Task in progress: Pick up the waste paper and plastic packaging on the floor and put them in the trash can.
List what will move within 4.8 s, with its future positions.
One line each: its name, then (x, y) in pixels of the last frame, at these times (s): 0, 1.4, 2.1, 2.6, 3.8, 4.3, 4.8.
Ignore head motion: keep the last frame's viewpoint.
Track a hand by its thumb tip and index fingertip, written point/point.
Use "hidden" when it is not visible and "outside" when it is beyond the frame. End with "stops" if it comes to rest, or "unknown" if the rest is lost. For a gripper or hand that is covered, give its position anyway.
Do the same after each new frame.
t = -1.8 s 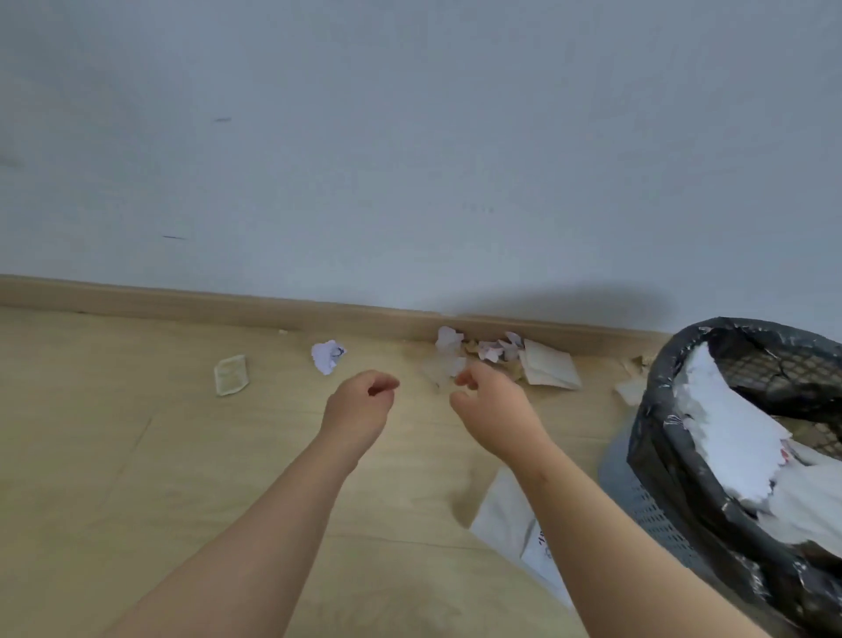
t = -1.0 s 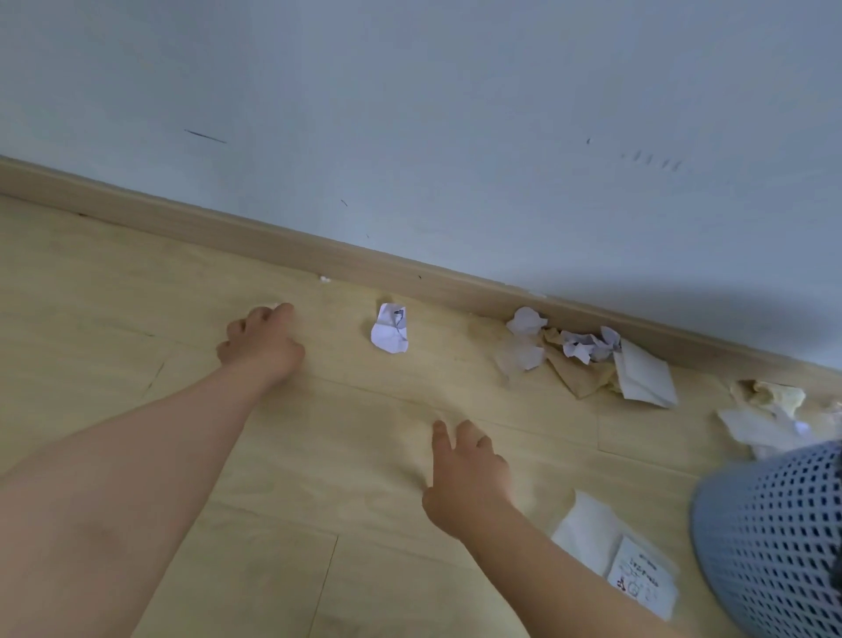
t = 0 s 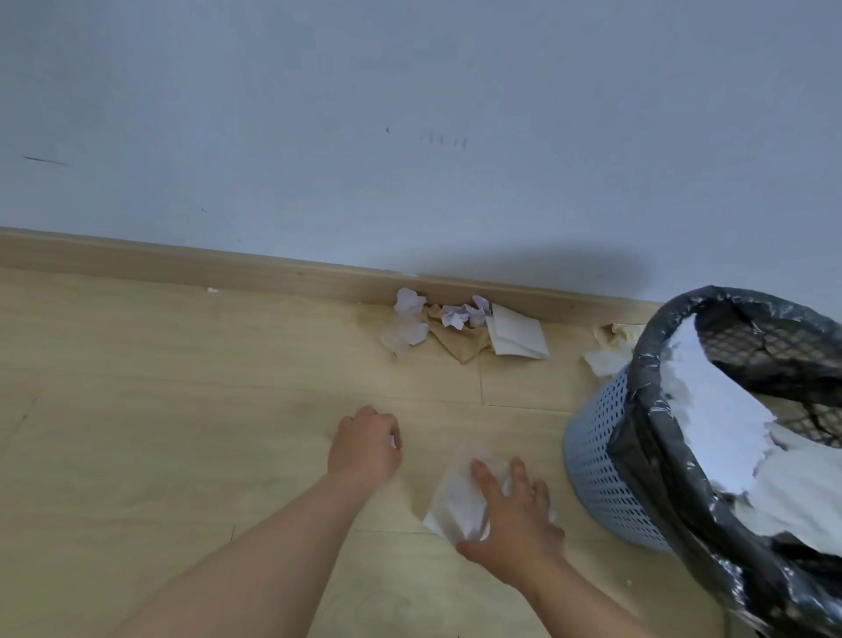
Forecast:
blue trash can with black liner: (717, 454) (717, 454) (717, 454) (717, 454) (690, 443) (365, 366) (244, 330)
white packaging with printed label: (463, 502) (795, 307) (764, 440) (755, 487) (266, 325) stops
left hand: (384, 436)/(397, 439) (798, 284)/(787, 267) (754, 429)/(762, 401) (723, 424)/(717, 413) (606, 374)/(599, 362) (183, 316)/(192, 299) (132, 288)/(97, 244)
right hand: (453, 532)/(473, 454) (783, 318)/(780, 305) (728, 458)/(749, 401) (798, 474)/(758, 446) (771, 394)/(726, 353) (429, 307)/(405, 279) (293, 313)/(281, 284)

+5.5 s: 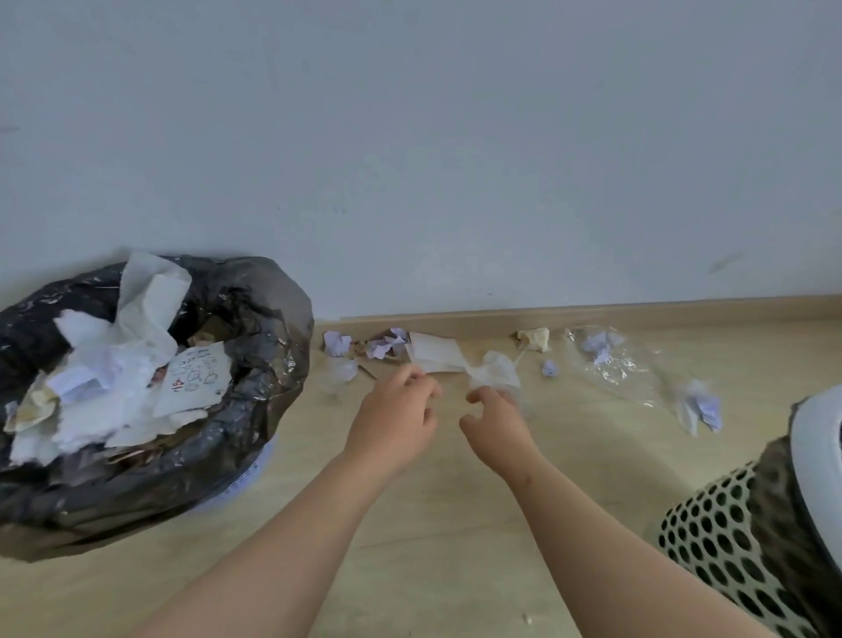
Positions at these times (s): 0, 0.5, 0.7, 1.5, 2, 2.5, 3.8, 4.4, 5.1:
white tissue with thin strip: (495, 374) (495, 374) (495, 374) (454, 433) (458, 458) (450, 486) (434, 362) (166, 374) (198, 374)
small translucent plastic scrap: (334, 378) (334, 378) (334, 378) (334, 378) (334, 378) (338, 382) (376, 351) (145, 360) hidden
small white paper scrap: (347, 371) (347, 371) (347, 371) (347, 371) (347, 371) (354, 382) (385, 475) stops
left hand: (426, 397)/(437, 383) (441, 499)/(441, 442) (436, 491)/(441, 440) (411, 478)/(425, 441) (340, 414)/(347, 379) (343, 420)/(350, 393) (366, 336)/(376, 332) (143, 348)/(152, 344) (202, 333)/(196, 293)
right hand: (466, 415)/(467, 394) (502, 468)/(499, 425) (501, 464)/(493, 459) (457, 465)/(449, 469) (459, 466)/(463, 442) (455, 500)/(434, 461) (433, 366)/(446, 348) (183, 373)/(183, 360) (249, 340)/(247, 342)

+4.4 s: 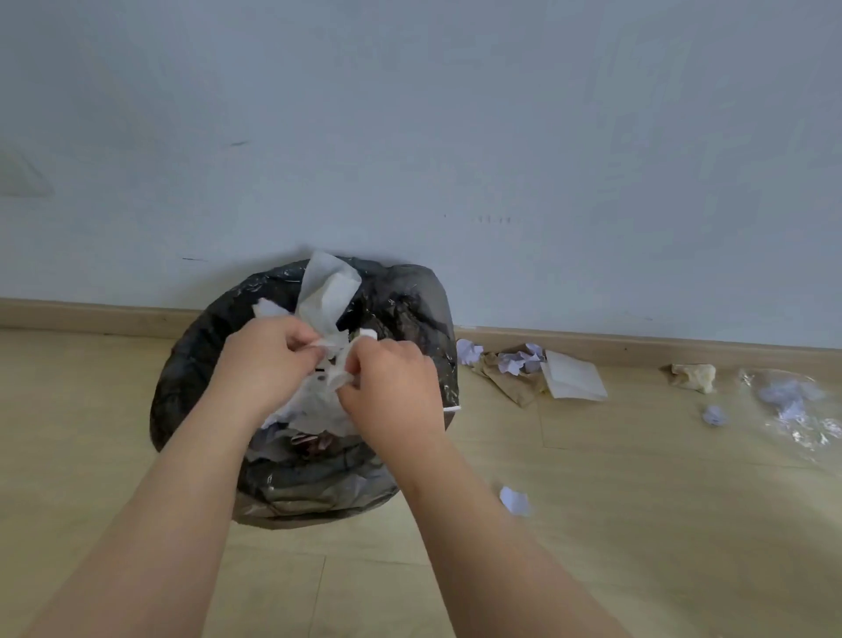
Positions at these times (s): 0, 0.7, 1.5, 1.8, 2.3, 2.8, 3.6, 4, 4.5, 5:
white tissue with thin strip: (335, 368) (355, 367) stops
clear plastic bag: (796, 414) (796, 414) (796, 414) (796, 414) (796, 414) (796, 414) (796, 414) (629, 452) (547, 490) (587, 535)
wad of tissue and white paper: outside outside outside outside outside outside (761, 406) (737, 506) (696, 559) (691, 581)
left hand: (321, 342)/(327, 338) (384, 338)/(374, 296) (724, 492)/(725, 483) (708, 538)/(706, 526) (689, 537)/(686, 506) (730, 544)/(685, 467) (712, 550)/(695, 459) (671, 616)/(682, 526) (617, 557)/(614, 490) (622, 586)/(625, 585)
right hand: (355, 371)/(354, 358) (421, 349)/(418, 350) (827, 526)/(807, 508) outside/(826, 575) outside outside (726, 425)/(739, 401) (732, 515)/(736, 486) (717, 566)/(700, 543) (700, 595)/(698, 586)

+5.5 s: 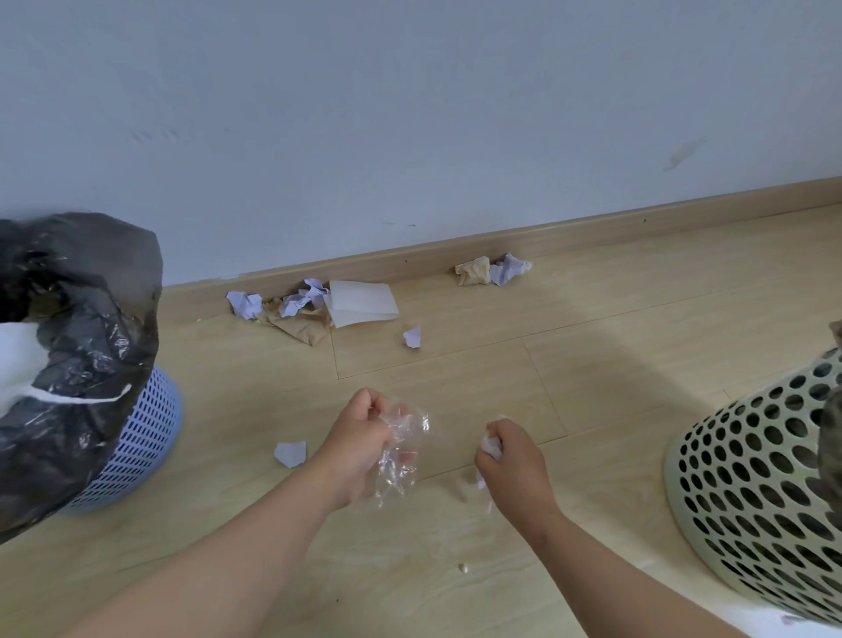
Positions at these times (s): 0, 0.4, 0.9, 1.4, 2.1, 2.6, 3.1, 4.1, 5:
clear plastic bag: (397, 450) (298, 433) (236, 482) (243, 475) (252, 463) (273, 455) (275, 466) outside hidden
wad of tissue and white paper: (491, 447) (469, 430) (381, 409) (300, 433) (388, 404) (398, 369) (378, 428) outside outside
left hand: (398, 432)/(388, 414) (283, 391)/(301, 375) (259, 437)/(253, 420) (234, 476)/(259, 463) (261, 461)/(283, 443) (280, 456)/(290, 445) (277, 461)/(287, 455) outside outside
right hand: (488, 454)/(485, 455) (464, 439)/(462, 431) (365, 402)/(375, 421) (300, 469)/(270, 437) (393, 413)/(387, 397) (407, 372)/(400, 348) (381, 433)/(374, 423) outside outside

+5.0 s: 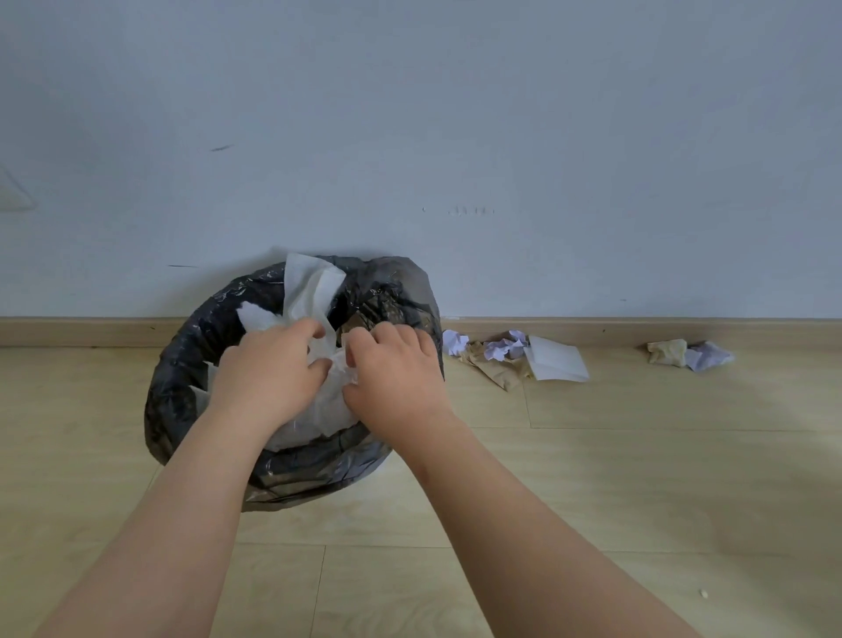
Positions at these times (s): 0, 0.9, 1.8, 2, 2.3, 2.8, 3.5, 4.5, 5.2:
wad of tissue and white paper: (345, 362) (373, 356) hidden hidden hidden hidden hidden hidden hidden
crumpled yellowish wrapper: (667, 351) (667, 351) (667, 351) (665, 352) (629, 358) (590, 437) (584, 440) (587, 449) (591, 505)
crumpled white paper: (709, 355) (709, 355) (709, 355) (711, 349) (682, 369) (628, 407) (606, 443) (602, 443) (596, 498)
folded white napkin: (556, 359) (556, 359) (556, 359) (556, 359) (556, 359) (556, 359) (556, 359) (565, 362) (564, 502)
left hand: (328, 347)/(322, 319) (531, 321)/(559, 315) (573, 458)/(526, 396) (572, 456)/(526, 394) (573, 455)/(527, 394) (562, 477)/(533, 413) (556, 492)/(533, 424) (550, 391)/(569, 350) (548, 500)/(561, 485)
right hand: (357, 367)/(353, 343) (599, 362)/(593, 352) (682, 379)/(691, 369) (671, 359)/(681, 342) (636, 362)/(645, 357) (633, 412)/(637, 384) (594, 437)/(593, 433) (590, 445)/(593, 442) (594, 505)/(588, 497)

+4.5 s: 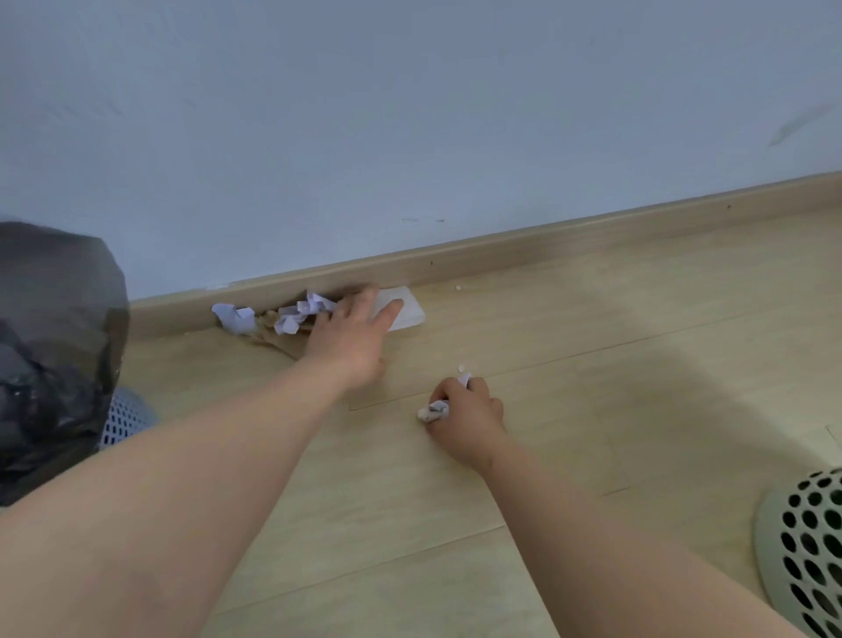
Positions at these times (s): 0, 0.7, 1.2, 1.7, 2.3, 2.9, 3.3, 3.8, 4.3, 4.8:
crumpled yellowish wrapper: (426, 414) (429, 486) (418, 540) (366, 395) outside hidden hidden hidden hidden hidden
crumpled white paper: (450, 397) (446, 463) (440, 509) (414, 342) (73, 289) (17, 355) outside stops
folded white napkin: (399, 309) (402, 485) (346, 509) (228, 359) outside outside outside outside stops
brown paper wrapper: (279, 339) (279, 339) (279, 339) (279, 339) (279, 339) (279, 339) (279, 339) (255, 431) (297, 552) (270, 562)
crumpled white paper: (289, 320) (289, 320) (289, 320) (289, 320) (289, 320) (289, 320) (289, 320) (298, 460) (306, 512) (296, 537)
small pale rectangular sachet: hidden hidden hidden (312, 556) (312, 556) (312, 556) (312, 556) (312, 556) (370, 552) (311, 557)
left hand: (377, 353)/(397, 295) (370, 502)/(390, 473) (309, 540)/(317, 539) (251, 383)/(254, 369) outside outside outside (259, 487)/(278, 426) (262, 536)/(278, 525) (276, 572)/(236, 566)
right hand: (430, 408)/(430, 407) (430, 486)/(426, 477) (422, 527)/(425, 546) (358, 364)/(367, 369) outside outside (131, 289)/(74, 281) (305, 562)/(306, 487) (370, 547)/(374, 516) (328, 549)/(289, 521)

